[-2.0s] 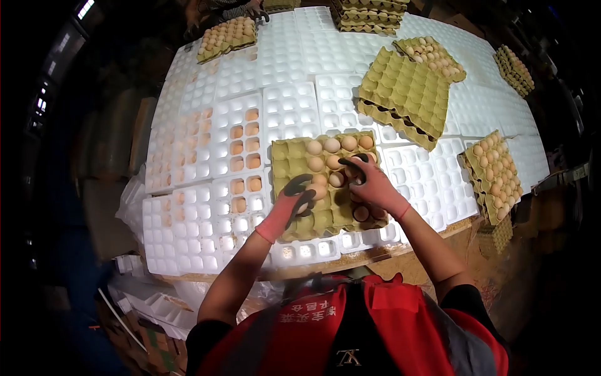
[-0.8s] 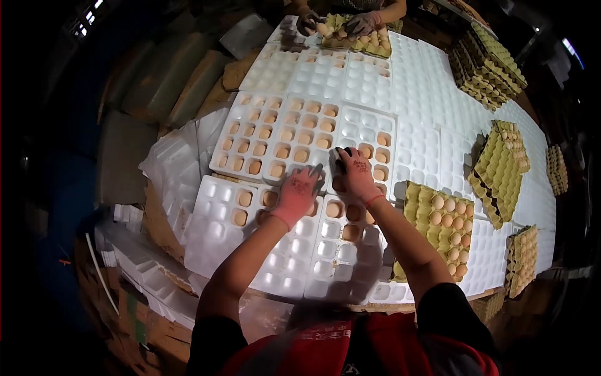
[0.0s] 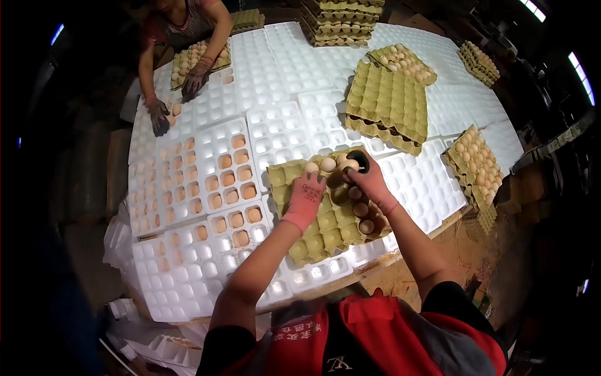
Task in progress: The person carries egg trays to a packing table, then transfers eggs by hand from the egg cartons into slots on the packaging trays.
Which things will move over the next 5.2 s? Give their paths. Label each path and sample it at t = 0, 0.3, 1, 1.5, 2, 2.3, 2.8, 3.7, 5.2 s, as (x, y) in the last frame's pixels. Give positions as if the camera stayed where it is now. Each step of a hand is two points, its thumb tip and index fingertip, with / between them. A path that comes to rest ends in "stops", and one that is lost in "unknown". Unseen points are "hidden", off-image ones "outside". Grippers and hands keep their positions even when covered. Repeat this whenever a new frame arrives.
white egg: (349, 165) (345, 157) (431, 87) hidden hidden hidden hidden hidden hidden
handful of brown eggs: (311, 171) (311, 169) (368, 228) (363, 215) (328, 238) (207, 277) (187, 259) hidden hidden
handful of brown eggs: hidden hidden hidden (438, 103) (390, 219) (235, 258) (214, 248) hidden hidden
handful of brown eggs: hidden hidden hidden hidden hidden hidden hidden (351, 201) (184, 285)
handful of brown eggs: hidden hidden hidden hidden hidden hidden hidden (398, 204) (164, 254)
left hand: (320, 199)/(319, 182) (315, 164)/(312, 164) (378, 247)/(376, 226) (372, 231)/(371, 217) (335, 241)/(330, 228) (222, 277)/(208, 273) (197, 260)/(181, 240) (358, 213)/(357, 196) (191, 286)/(180, 278)
right hand: (344, 175)/(343, 159) (348, 161)/(351, 154) (435, 84)/(431, 87) (436, 90)/(430, 90) (388, 230)/(383, 212) (243, 275)/(231, 259) (220, 256)/(209, 243) (397, 208)/(395, 194) (175, 270)/(161, 263)

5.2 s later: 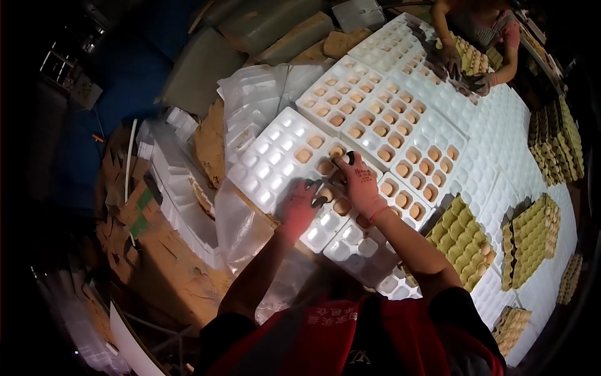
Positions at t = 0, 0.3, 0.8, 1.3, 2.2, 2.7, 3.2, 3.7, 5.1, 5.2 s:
green pulp egg tray: (460, 244) (460, 244) (460, 244) (460, 244) (460, 244) (460, 244) (460, 244) (447, 250) (522, 265) (522, 262)
handful of brown eggs: (314, 195) (265, 180) hidden hidden hidden hidden hidden hidden hidden hidden
handful of brown eggs: (344, 162) (304, 153) (321, 155) hidden hidden hidden hidden hidden hidden hidden
brown egg: hidden hidden hidden (461, 246) (408, 237) (276, 157) (277, 133) hidden hidden hidden
brown egg: hidden hidden hidden (487, 250) (493, 255) (307, 121) (291, 120) hidden hidden hidden
left hand: (320, 202)/(317, 186) (260, 176)/(265, 170) (261, 152)/(255, 142) (461, 254)/(470, 247) (408, 230)/(402, 241) (266, 153)/(273, 152) (282, 144)/(274, 127) (405, 259)/(413, 237) (522, 280)/(532, 269) (522, 319)/(533, 310)
right hand: (334, 182)/(330, 164) (299, 165)/(297, 149) (322, 174)/(322, 157) (482, 257)/(490, 245) (492, 257)/(495, 255) (301, 130)/(304, 113) (310, 146)/(314, 129) (463, 294)/(470, 291) (518, 357)/(521, 362) (499, 364)/(497, 368)

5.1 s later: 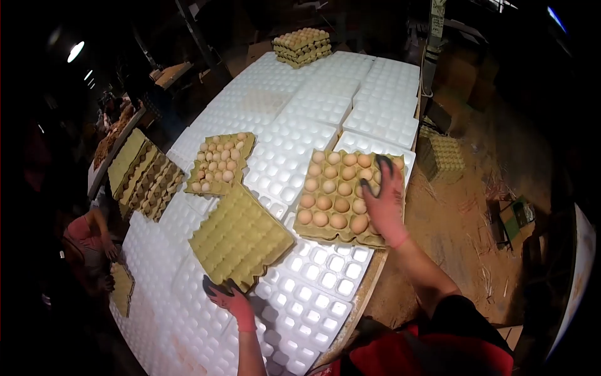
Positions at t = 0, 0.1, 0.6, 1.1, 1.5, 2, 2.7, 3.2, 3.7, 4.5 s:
green pulp egg tray: (349, 196) (351, 196) (335, 213) (273, 338) stops
handful of brown eggs: hidden hidden hidden hidden hidden outside (236, 361) outside outside hidden
handful of brown eggs: hidden hidden hidden hidden hidden (254, 371) (244, 361) outside outside hidden
left hand: (229, 280)/(210, 272) (276, 255)/(259, 235) (280, 240)/(272, 229) outside/(247, 373) outside outside (251, 371)/(237, 362) outside outside outside
right hand: (365, 183)/(379, 159) (397, 191)/(408, 179) (392, 220)/(399, 196) (294, 341)/(293, 319) outside outside/(254, 374) (250, 364)/(244, 361) outside outside outside/(231, 372)

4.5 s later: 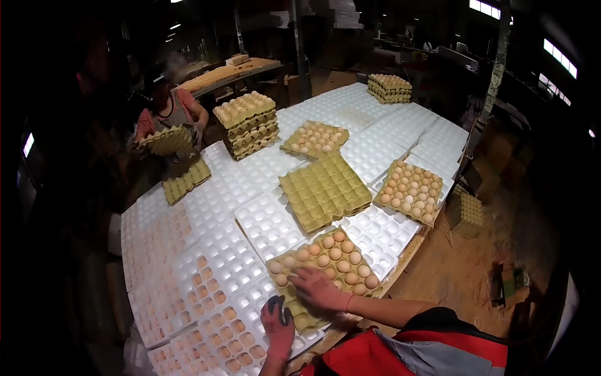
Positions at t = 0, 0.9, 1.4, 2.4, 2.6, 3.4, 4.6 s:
handful of brown eggs: hidden hidden hidden (342, 294) (336, 291) outside hidden
handful of brown eggs: hidden hidden hidden (358, 275) (356, 276) (229, 375) hidden
left hand: (288, 312)/(283, 299) (310, 309)/(302, 292) (309, 298)/(302, 278) (354, 314)/(347, 292) (353, 305)/(343, 292) outside (309, 275)/(305, 270)
right hand: (299, 295)/(291, 282) (325, 299)/(323, 293) (334, 307)/(327, 301) (365, 284)/(356, 281) (363, 295)/(356, 285) outside (336, 281)/(329, 268)

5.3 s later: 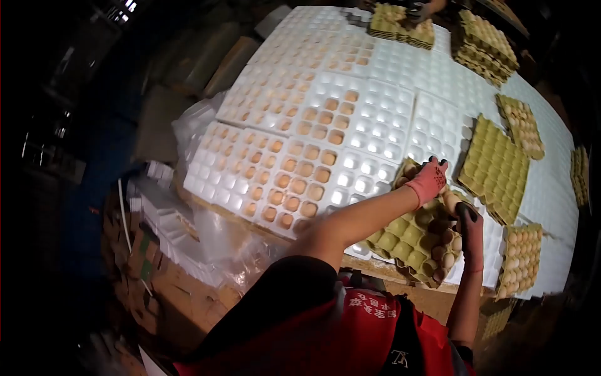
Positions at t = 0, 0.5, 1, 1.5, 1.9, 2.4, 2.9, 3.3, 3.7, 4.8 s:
handful of brown eggs: (438, 175) (226, 199) (199, 186) hidden hidden hidden hidden hidden hidden hidden
handful of brown eggs: (454, 201) (235, 175) (205, 173) hidden hidden hidden hidden hidden hidden hidden
pair of brown eggs: hidden hidden hidden (408, 165) (415, 175) (416, 175) (312, 177) (195, 174) (177, 186) hidden
handful of pale and brown eggs: hidden hidden hidden hidden (462, 194) (480, 269) (456, 262) (212, 159) (191, 151) (221, 153)
left hand: (433, 185)/(434, 176) (232, 213)/(229, 196) (206, 191)/(198, 179) (197, 180)/(190, 174) (398, 199)/(411, 185) (408, 183)/(419, 171) (321, 181)/(326, 175) (204, 180)/(202, 170) (186, 185)/(182, 179) (186, 166)/(175, 163)
right hand: (462, 205)/(455, 208) (235, 189)/(231, 179) (206, 182)/(199, 174) (372, 182)/(373, 169) (464, 192)/(464, 183) (474, 275)/(479, 255) (454, 265)/(464, 254) (212, 157)/(217, 152) (195, 161)/(188, 155) (218, 162)/(218, 158)

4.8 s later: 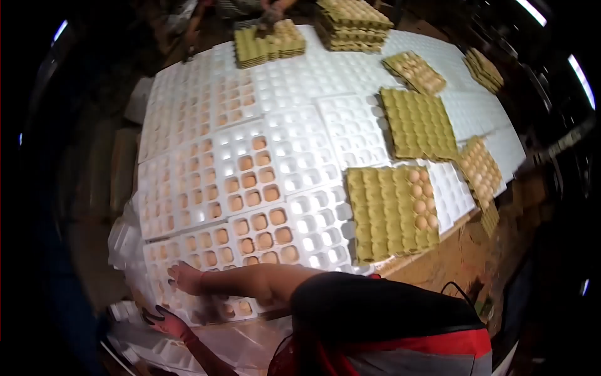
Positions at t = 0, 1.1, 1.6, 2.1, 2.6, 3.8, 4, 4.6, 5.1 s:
handful of brown eggs: hidden (429, 207) (426, 181) (231, 274) (173, 320) (228, 126) (242, 134) hidden hidden
handful of brown eggs: hidden (436, 199) (432, 180) (320, 264) (207, 272) hidden hidden hidden hidden
brown egg: hidden hidden hidden hidden hidden (411, 174) (411, 174) (409, 169) (237, 153)
brown egg: hidden hidden hidden hidden hidden (421, 173) (421, 173) (428, 171) (343, 162)
left hand: (154, 308)/(143, 311) (435, 216)/(433, 209) (428, 195)/(429, 179) (229, 279)/(230, 270) (176, 320)/(162, 312) (236, 128)/(232, 120) (248, 139)/(246, 125) (415, 183)/(413, 169) (246, 151)/(237, 143)
right hand: (180, 286)/(176, 282) (436, 204)/(433, 203) (434, 188)/(431, 179) (326, 264)/(316, 256) (213, 280)/(206, 262) (317, 207)/(309, 193) (373, 203)/(371, 189) (430, 180)/(427, 168) (347, 170)/(340, 151)

